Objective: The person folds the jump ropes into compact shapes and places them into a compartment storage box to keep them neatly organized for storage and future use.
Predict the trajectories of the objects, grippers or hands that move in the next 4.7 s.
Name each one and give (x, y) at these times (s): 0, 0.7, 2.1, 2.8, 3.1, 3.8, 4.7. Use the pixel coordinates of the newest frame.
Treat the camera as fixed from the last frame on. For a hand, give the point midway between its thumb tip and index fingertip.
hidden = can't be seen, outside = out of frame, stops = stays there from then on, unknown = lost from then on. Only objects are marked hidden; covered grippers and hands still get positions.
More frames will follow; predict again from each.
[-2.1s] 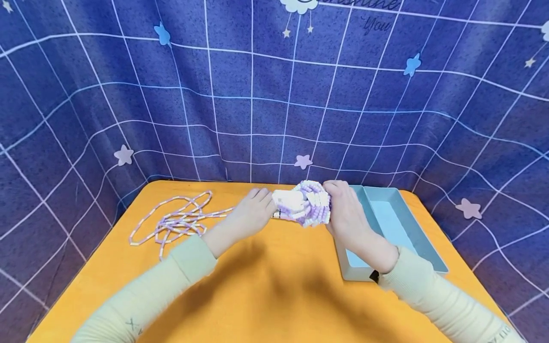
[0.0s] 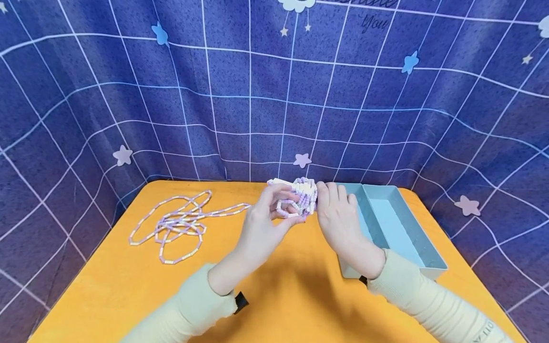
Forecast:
left hand: (293, 206) (288, 196) (295, 199) (292, 195) (288, 192) (281, 195) (288, 189)

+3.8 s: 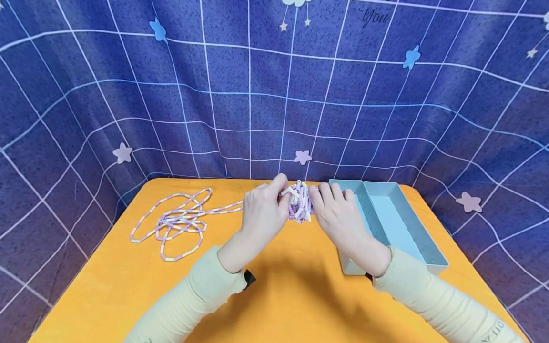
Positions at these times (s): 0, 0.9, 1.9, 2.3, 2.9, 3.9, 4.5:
left hand: (281, 193) (288, 187) (285, 184) (291, 183) (293, 180) (297, 190) (298, 192)

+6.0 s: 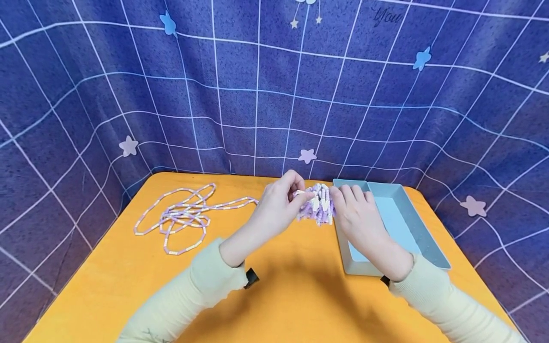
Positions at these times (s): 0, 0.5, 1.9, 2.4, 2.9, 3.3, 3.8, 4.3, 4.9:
purple and white beaded jump rope: (320, 203) (329, 201) (404, 195) (403, 208) (399, 214) (396, 213) (385, 203) (413, 223) (413, 223)
purple and white beaded jump rope: (191, 213) (191, 213) (191, 213) (191, 213) (196, 213) (195, 213) (198, 213) (206, 214) (218, 221)
left hand: (302, 193) (305, 201) (290, 197) (283, 206) (279, 206) (278, 208) (277, 203) (283, 195) (297, 198)
right hand: (330, 195) (338, 199) (405, 211) (404, 223) (398, 228) (397, 227) (377, 203) (331, 195) (314, 197)

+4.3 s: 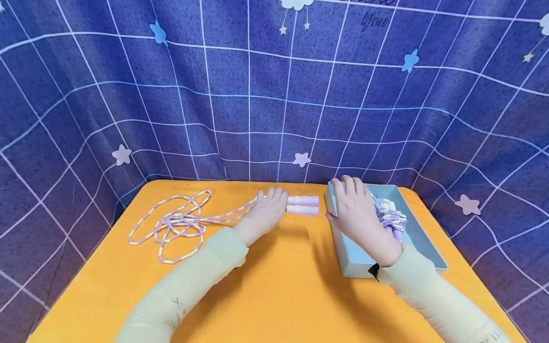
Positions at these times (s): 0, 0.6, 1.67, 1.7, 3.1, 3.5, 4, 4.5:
purple and white beaded jump rope: (197, 221) (206, 227) (216, 233) (216, 233) (283, 206) (289, 207) (304, 211) (286, 208)
left hand: (277, 199) (290, 202) (286, 209) (286, 209) (270, 235) (267, 243) (263, 238) (276, 207)
right hand: (325, 198) (307, 200) (311, 199) (312, 199) (358, 140) (370, 138) (356, 153) (323, 176)

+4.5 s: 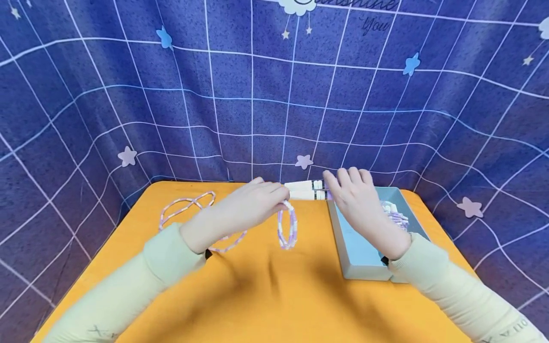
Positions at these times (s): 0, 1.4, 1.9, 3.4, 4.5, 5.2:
purple and white beaded jump rope: (288, 208) (291, 214) (295, 202) (304, 190) (289, 221) (290, 223)
left hand: (279, 207) (270, 172) (260, 189) (290, 231) (283, 174) (268, 172)
right hand: (325, 177) (310, 203) (323, 189) (327, 177) (307, 206) (306, 208)

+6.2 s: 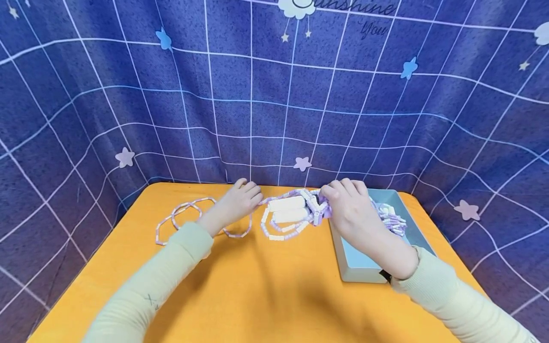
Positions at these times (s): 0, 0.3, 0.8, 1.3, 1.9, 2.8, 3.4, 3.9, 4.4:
purple and white beaded jump rope: (296, 208) (300, 196) (304, 182) (316, 170) (325, 171) (312, 196) (298, 222) (290, 248) (294, 246)
left hand: (254, 200) (253, 213) (265, 230) (275, 247) (277, 254) (275, 207) (271, 170) (267, 160) (263, 170)
right hand: (322, 195) (328, 186) (332, 173) (341, 163) (347, 166) (331, 186) (314, 209) (301, 228) (306, 225)

